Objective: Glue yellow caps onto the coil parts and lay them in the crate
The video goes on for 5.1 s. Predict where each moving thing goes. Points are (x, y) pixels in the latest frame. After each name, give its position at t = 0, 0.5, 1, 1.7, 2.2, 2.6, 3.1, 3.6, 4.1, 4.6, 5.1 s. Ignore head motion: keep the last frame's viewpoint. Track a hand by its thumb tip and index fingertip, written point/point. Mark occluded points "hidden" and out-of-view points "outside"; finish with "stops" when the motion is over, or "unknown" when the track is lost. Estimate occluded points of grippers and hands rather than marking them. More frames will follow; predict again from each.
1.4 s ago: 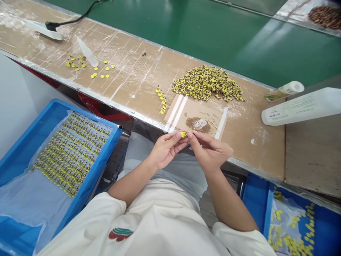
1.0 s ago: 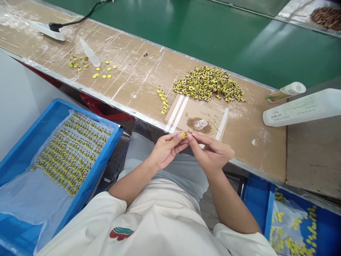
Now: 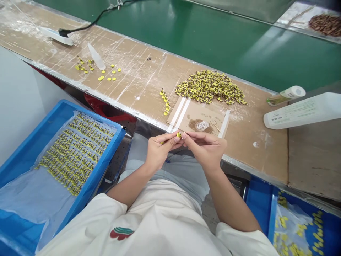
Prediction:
yellow round cap: (178, 135) (167, 133) (153, 132) (137, 130) (137, 128) (133, 122) (146, 106) (155, 95) stops
small yellow and black coil part: (181, 136) (168, 134) (154, 133) (138, 129) (137, 128) (133, 121) (142, 109) (150, 100) (155, 93) stops
yellow round cap: hidden hidden hidden hidden hidden hidden (120, 133) (121, 132) (131, 134) (166, 139) (168, 128)
left hand: (180, 138)/(180, 131) (167, 139)/(168, 130) (153, 137)/(153, 131) (135, 135)/(137, 129) (134, 131)/(137, 126) (123, 122)/(131, 118) (115, 123)/(129, 117) (117, 121)/(130, 116) (125, 120)/(140, 118) (168, 144)/(166, 136) (167, 128)/(168, 125)
right hand: (184, 137)/(187, 132) (170, 136)/(173, 132) (157, 134)/(160, 131) (138, 131)/(143, 128) (138, 127)/(142, 126) (133, 120)/(137, 116) (155, 94)/(157, 92) (148, 97)/(152, 93) (132, 137)/(133, 132) (168, 139)/(167, 140) (224, 110)/(226, 106)

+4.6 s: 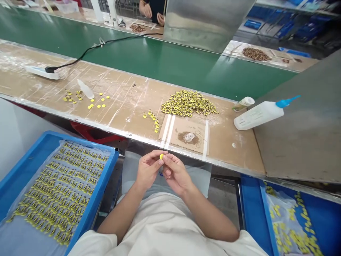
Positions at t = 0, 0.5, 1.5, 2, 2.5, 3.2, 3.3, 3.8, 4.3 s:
yellow round cap: (162, 156) (162, 146) (167, 142) (165, 143) (168, 143) (169, 145) (168, 145) (169, 144) (174, 144)
small yellow and black coil part: hidden hidden hidden (200, 118) (206, 125) (193, 136) (193, 136) (195, 135) (198, 138)
left hand: (164, 161)/(162, 154) (161, 147)/(161, 143) (166, 144)/(166, 140) (163, 144)/(164, 140) (168, 145)/(167, 140) (167, 146)/(168, 142) (168, 146)/(169, 142) (168, 146)/(169, 142) (172, 144)/(173, 141)
right hand: (163, 157)/(163, 157) (203, 123)/(204, 119) (203, 118)/(202, 119) (200, 118)/(199, 117) (209, 126)/(210, 123) (196, 136)/(197, 135) (196, 136)/(197, 134) (197, 137)/(197, 134) (201, 138)/(204, 136)

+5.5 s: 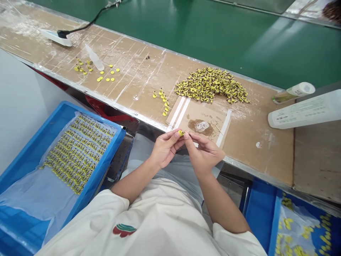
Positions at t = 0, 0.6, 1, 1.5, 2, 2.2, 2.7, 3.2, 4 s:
yellow round cap: (181, 133) (178, 133) (181, 136) (178, 139) (176, 140) (174, 140) (151, 138) (129, 146) (100, 129)
small yellow and black coil part: (183, 133) (180, 133) (183, 137) (181, 139) (178, 140) (176, 140) (153, 138) (130, 145) (101, 127)
left hand: (179, 133)/(182, 130) (178, 136)/(179, 130) (181, 142)/(182, 132) (178, 144)/(179, 134) (175, 145)/(177, 138) (173, 145)/(175, 137) (151, 144)/(149, 137) (127, 153)/(125, 144) (100, 133)/(97, 125)
right hand: (186, 137)/(191, 134) (182, 137)/(187, 134) (186, 137)/(189, 134) (184, 140)/(186, 137) (181, 141)/(184, 138) (179, 140)/(180, 138) (153, 137)/(157, 135) (131, 145)/(136, 142) (100, 126)/(108, 124)

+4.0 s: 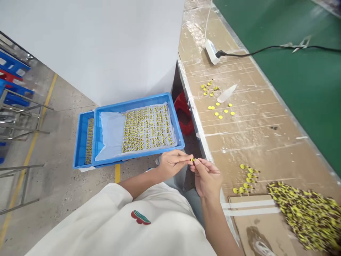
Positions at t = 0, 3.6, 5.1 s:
bunch of yellow-capped coils: (248, 182) (248, 182) (219, 156)
left hand: (190, 164)/(194, 158) (124, 141)/(126, 137) (148, 147)/(151, 145)
right hand: (196, 161)/(198, 159) (232, 177)/(270, 193) (210, 141)/(209, 148)

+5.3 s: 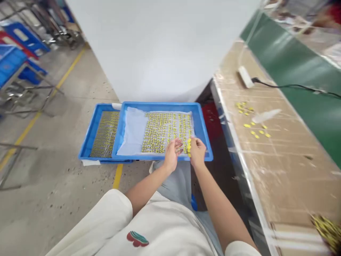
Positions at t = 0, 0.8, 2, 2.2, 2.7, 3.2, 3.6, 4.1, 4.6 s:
bunch of yellow-capped coils: (189, 146) (134, 127) (136, 129) (137, 130) stops
left hand: (173, 140)/(178, 139) (131, 121)/(134, 122) (136, 124)/(135, 124) (136, 124)/(136, 124) (137, 124)/(137, 124) (138, 124)/(138, 124) (137, 125)/(138, 124) stops
right hand: (194, 137)/(191, 143) (135, 126)/(135, 124) (143, 120)/(145, 120) (144, 122)/(145, 121) (143, 121)/(144, 120) (139, 126)/(139, 125) (146, 124)/(145, 122) (137, 126)/(139, 125) (139, 125)/(140, 124)

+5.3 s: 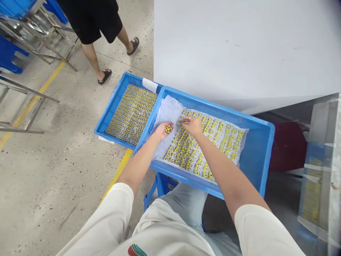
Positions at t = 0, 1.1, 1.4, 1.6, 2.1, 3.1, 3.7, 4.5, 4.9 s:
right hand: (183, 123)/(182, 120) (178, 124)/(178, 123) (175, 125)/(175, 120) (173, 129)/(171, 125) (173, 126)/(173, 122) (177, 128)/(177, 124) (169, 129)/(169, 124) (172, 127)/(174, 124) (173, 130)/(171, 128)

